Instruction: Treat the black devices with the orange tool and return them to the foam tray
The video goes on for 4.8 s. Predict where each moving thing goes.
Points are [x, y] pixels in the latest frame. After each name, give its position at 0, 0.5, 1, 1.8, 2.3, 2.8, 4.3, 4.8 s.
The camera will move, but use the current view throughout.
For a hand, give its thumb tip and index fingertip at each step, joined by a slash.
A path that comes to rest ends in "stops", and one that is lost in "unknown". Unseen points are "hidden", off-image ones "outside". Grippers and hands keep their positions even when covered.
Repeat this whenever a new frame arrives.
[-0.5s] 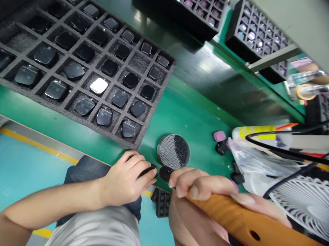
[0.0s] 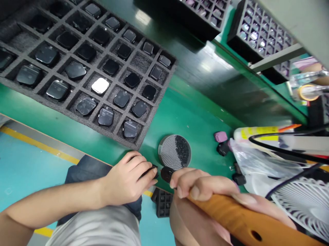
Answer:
orange electric screwdriver: [242, 222] [243, 220] [244, 217] [226, 210] hidden hidden [286, 227] [272, 222]
left hand: [155, 179]/[156, 171] [154, 178]/[155, 171] [155, 178]/[156, 171] [156, 179]/[156, 171] [153, 174]/[158, 165] [149, 174]/[159, 170] [154, 177]/[159, 171] [157, 179]/[159, 170]

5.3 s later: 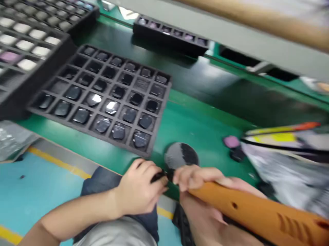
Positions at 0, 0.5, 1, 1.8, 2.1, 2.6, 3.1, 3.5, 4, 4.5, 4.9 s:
orange electric screwdriver: [247, 208] [302, 205] [296, 202] [280, 228] [270, 224] [267, 222] [273, 234] [276, 238] [271, 232] [264, 218] [253, 216]
left hand: [165, 188]/[167, 180] [156, 185]/[169, 181] [163, 188]/[167, 180] [160, 187]/[169, 182] [159, 188]/[168, 182] [160, 188]/[169, 182] [168, 182]/[167, 174] [165, 180]/[167, 181] [168, 185]/[168, 178] stops
right hand: outside/[231, 187] [312, 230]/[258, 176] [304, 226]/[254, 174] unknown

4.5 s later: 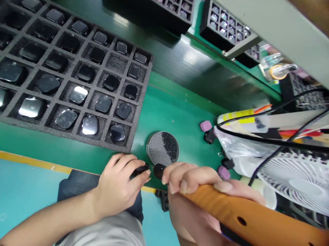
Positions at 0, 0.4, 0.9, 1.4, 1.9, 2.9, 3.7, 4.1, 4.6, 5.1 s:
orange electric screwdriver: [242, 216] [231, 215] [241, 221] [273, 196] [264, 188] [237, 212] [276, 217] [286, 225] [285, 225] [260, 208]
black square device: [139, 171] [140, 171] [140, 170] [140, 170] [141, 170] [140, 170] [136, 175] [121, 66] [119, 64] [118, 63]
black square device: [134, 71] [134, 71] [134, 71] [134, 71] [134, 71] [134, 71] [134, 71] [134, 71] [134, 71] [140, 67]
left hand: [145, 176]/[150, 172] [145, 175]/[149, 173] [145, 175]/[149, 173] [138, 174]/[150, 173] [146, 180]/[150, 171] [146, 179]/[149, 172] [140, 182]/[148, 174] [119, 74]/[129, 67] [125, 67]/[126, 67] [136, 66]/[140, 56]
right hand: outside/[222, 189] outside/[217, 191] outside/[212, 185] [289, 224]/[227, 164] [297, 229]/[228, 165] outside/[217, 186] outside/[258, 187] outside/[270, 200] outside/[273, 201] outside/[255, 186]

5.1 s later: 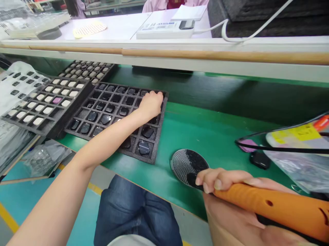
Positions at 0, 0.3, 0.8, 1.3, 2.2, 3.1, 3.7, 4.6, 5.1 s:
orange electric screwdriver: [267, 204] [313, 209] [261, 176] [250, 171] [217, 172] [242, 168] [245, 170] [231, 180] [222, 178]
black square device: [158, 104] [168, 155] [164, 178] stops
left hand: [156, 103]/[158, 97] [168, 161]/[176, 153] [167, 189]/[172, 182] [167, 187]/[172, 181] [165, 186]/[171, 182] [165, 190]/[170, 182] [161, 188]/[169, 185] [168, 190]/[172, 183] [168, 190]/[172, 183]
right hand: outside/[257, 183] [322, 236]/[261, 178] [260, 192]/[227, 161] [261, 195]/[225, 161] [231, 189]/[200, 159] [250, 185]/[218, 157] [250, 185]/[217, 157] [248, 194]/[209, 166] [226, 191]/[201, 164]

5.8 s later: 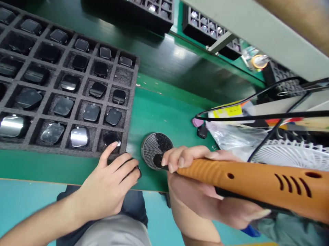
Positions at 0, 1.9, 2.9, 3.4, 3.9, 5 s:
orange electric screwdriver: [244, 181] hidden [237, 184] [238, 185] [237, 187] [203, 201]
left hand: [132, 180]/[138, 173] [134, 177]/[139, 172] [134, 184]/[138, 175] [137, 183]/[140, 176] [136, 182]/[140, 176] [138, 184]/[140, 174]

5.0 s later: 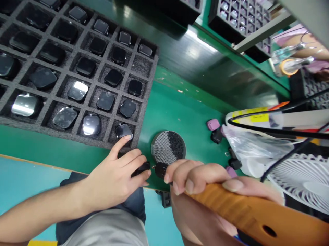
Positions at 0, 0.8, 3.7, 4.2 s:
black square device: [141, 168] [142, 168] [128, 84] [138, 63]
left hand: [147, 180]/[149, 171] [144, 177]/[148, 172] [148, 64]/[134, 85] [142, 50]/[141, 50]
right hand: [231, 232]/[232, 189] outside/[222, 188] unknown

